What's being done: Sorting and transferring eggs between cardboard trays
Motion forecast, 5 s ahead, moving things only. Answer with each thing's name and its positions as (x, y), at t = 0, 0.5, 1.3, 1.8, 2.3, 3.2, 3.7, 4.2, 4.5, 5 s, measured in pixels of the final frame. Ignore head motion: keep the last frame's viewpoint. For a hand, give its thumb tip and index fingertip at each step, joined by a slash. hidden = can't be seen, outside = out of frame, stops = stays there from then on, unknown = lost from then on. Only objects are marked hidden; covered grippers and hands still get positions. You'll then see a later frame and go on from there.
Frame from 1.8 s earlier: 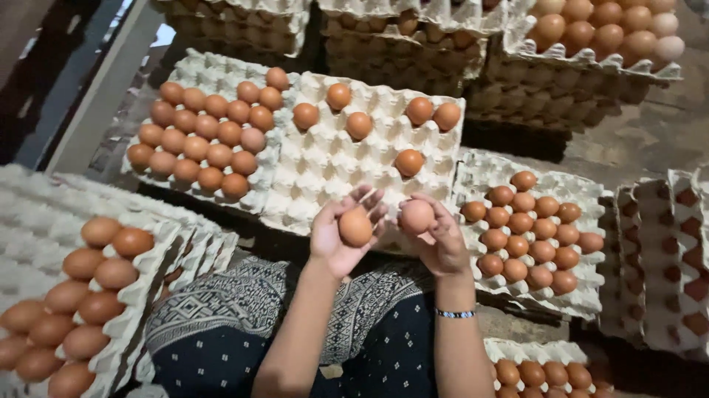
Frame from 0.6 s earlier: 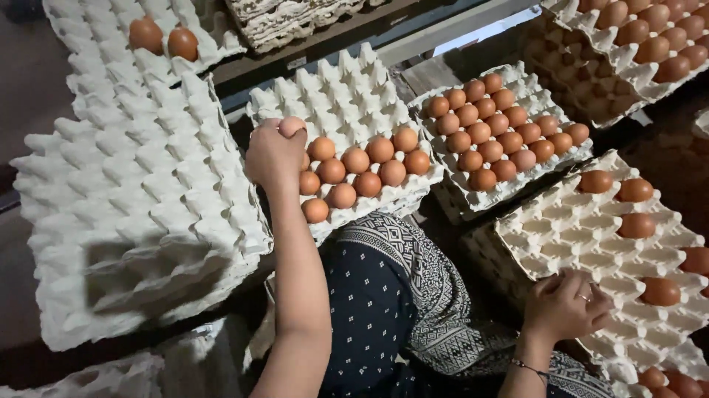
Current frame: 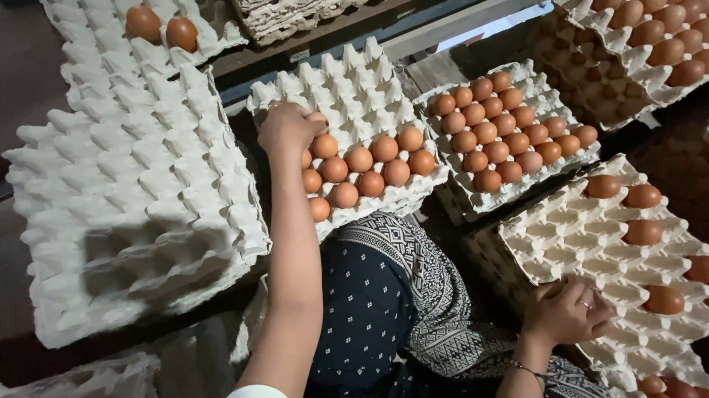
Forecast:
light brown egg: hidden (282, 123) (283, 130) (426, 230) outside outside stops
brown egg: (664, 300) (664, 300) (664, 300) (664, 300) (664, 300) (664, 300) (673, 316) (601, 312) (534, 291) (500, 275)
left hand: (316, 125)/(303, 120) (254, 101)/(267, 103) (280, 131)/(271, 111) (405, 207)/(439, 207) outside (598, 372)/(614, 367) (662, 338)/(683, 306) (611, 306)/(612, 299) (535, 275)/(552, 283) (495, 259)/(515, 264)
right hand: (564, 288)/(567, 280) (561, 289)/(564, 279) (571, 289)/(569, 281) (548, 313)/(552, 300) outside outside outside outside outside outside

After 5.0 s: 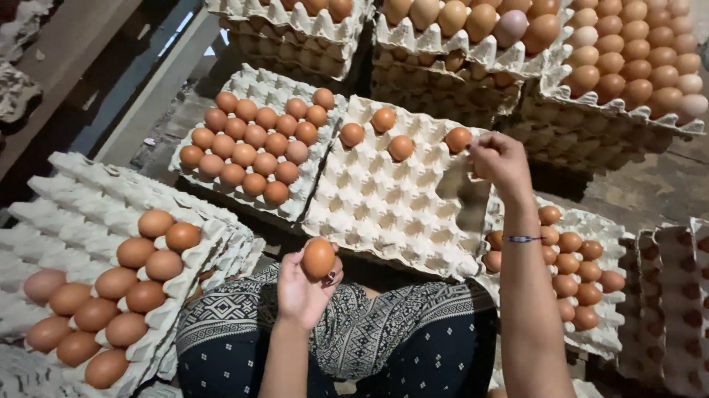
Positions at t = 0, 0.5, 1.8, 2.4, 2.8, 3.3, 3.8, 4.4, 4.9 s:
brown egg: (318, 258) (267, 271) (60, 363) (49, 315) (61, 234) (61, 252) stops
brown egg: (476, 154) (464, 164) hidden hidden hidden hidden (108, 221) (109, 238) (109, 238)
brown egg: (458, 139) (443, 152) (78, 254) (83, 264) stops
left hand: (301, 251)/(322, 240) (250, 272)/(273, 250) (66, 375)/(60, 343) (106, 315)/(39, 318) (124, 299)/(60, 302) (125, 300)/(63, 300) (123, 303)/(67, 300) (124, 313)/(75, 304) (110, 325)/(72, 312)
right hand: (475, 150)/(475, 144) (441, 173)/(446, 138) (76, 251)/(75, 244) (91, 303)/(74, 277) (94, 235)/(80, 222) (40, 192)/(50, 194) (126, 223)/(107, 216) (241, 167)/(225, 142) (387, 152)/(401, 147)

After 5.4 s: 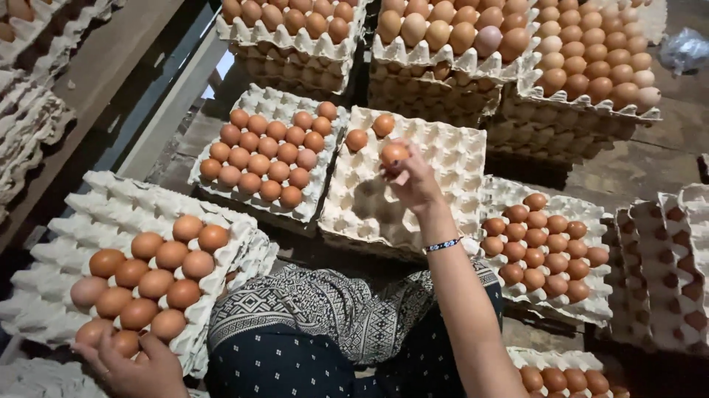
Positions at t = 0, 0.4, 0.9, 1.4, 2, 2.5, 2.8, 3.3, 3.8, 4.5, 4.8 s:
brown egg: (394, 156) (341, 188) (240, 207) (162, 220) stops
brown egg: (357, 139) (357, 139) (357, 139) (357, 139) (357, 139) (346, 140) (382, 143) (332, 173) (269, 213) hidden hidden
brown egg: (383, 125) (383, 125) (383, 125) (383, 125) (383, 125) (383, 125) (381, 125) (379, 126) (235, 194) (113, 232) (111, 233)
left hand: (142, 337)/(119, 329) (146, 342)/(120, 335) (154, 342)/(123, 331) (160, 333)/(126, 321) (150, 340)/(116, 328) (148, 344)/(118, 336) (148, 344)/(119, 336) (149, 344)/(121, 335) (144, 345)/(112, 332) (145, 336)/(111, 325) (144, 337)/(110, 326)
right hand: (396, 165)/(394, 143) (345, 174)/(337, 177) (259, 213)/(247, 187) (176, 229)/(158, 214) (277, 156)/(287, 137) (353, 154)/(349, 128) (386, 129)/(382, 120) (383, 139)/(380, 130) (255, 190)/(233, 172) (120, 225)/(137, 217) (119, 227)/(130, 218)

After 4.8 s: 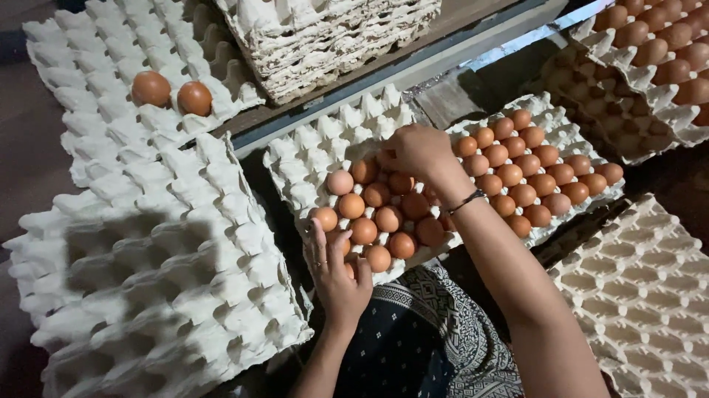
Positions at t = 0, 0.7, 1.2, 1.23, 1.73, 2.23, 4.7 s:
cream cardboard egg tray: (654, 303) (654, 303) (654, 303) (654, 303) (654, 303) (658, 329) outside
left hand: (361, 259)/(350, 233) (360, 262)/(351, 234) (360, 260)/(353, 235) (360, 262)/(353, 237) (356, 268)/(350, 245) (349, 267)/(344, 246) outside/(355, 1)
right hand: (391, 158)/(399, 155) (412, 152)/(405, 145) (417, 165)/(421, 135) (427, 165)/(434, 136) (552, 348)/(539, 335) (620, 376)/(583, 362) unknown

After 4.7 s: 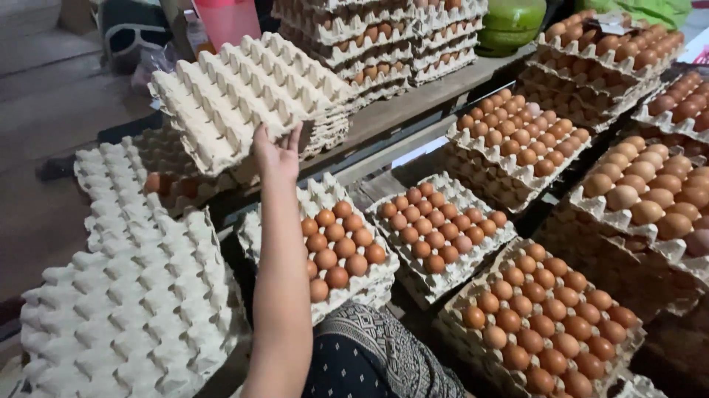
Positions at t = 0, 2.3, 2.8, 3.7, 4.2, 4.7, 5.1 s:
brown egg: (530, 341) (530, 341) (530, 341) (530, 341) (512, 325) (517, 310) (525, 330)
left hand: (264, 121)/(272, 122) (420, 184)/(408, 156) (500, 339)/(500, 305) (423, 349)/(428, 328) (432, 351)/(439, 335) (428, 354)/(436, 341) (428, 354)/(435, 343)

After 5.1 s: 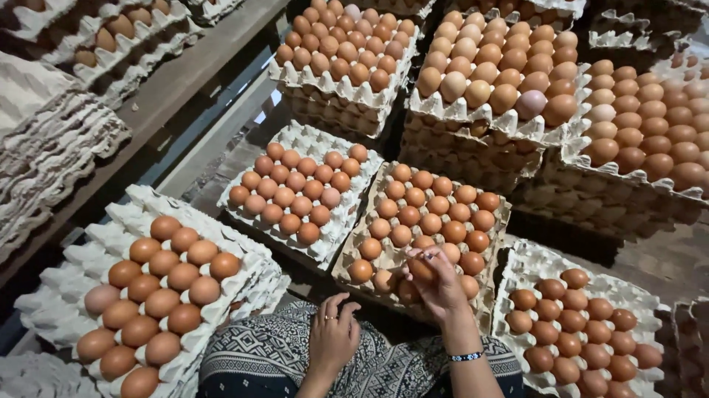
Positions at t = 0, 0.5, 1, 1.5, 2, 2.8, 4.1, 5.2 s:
brown egg: (422, 268) (420, 257) (420, 257) (424, 258) (421, 258) (419, 260) (309, 143) (318, 152)
left hand: (352, 320)/(355, 306) (350, 320)/(353, 306) (350, 319)/(353, 307) (349, 319)/(352, 309) (348, 320)/(352, 309) (348, 317)/(355, 308) (308, 156)/(303, 139) (315, 156)/(306, 132)
right hand: (429, 258)/(425, 254) (435, 257)/(421, 244) (428, 272)/(417, 237) (424, 263)/(424, 244) (434, 250)/(425, 246) (423, 261)/(420, 249) (426, 254)/(403, 242) (418, 262)/(402, 247)

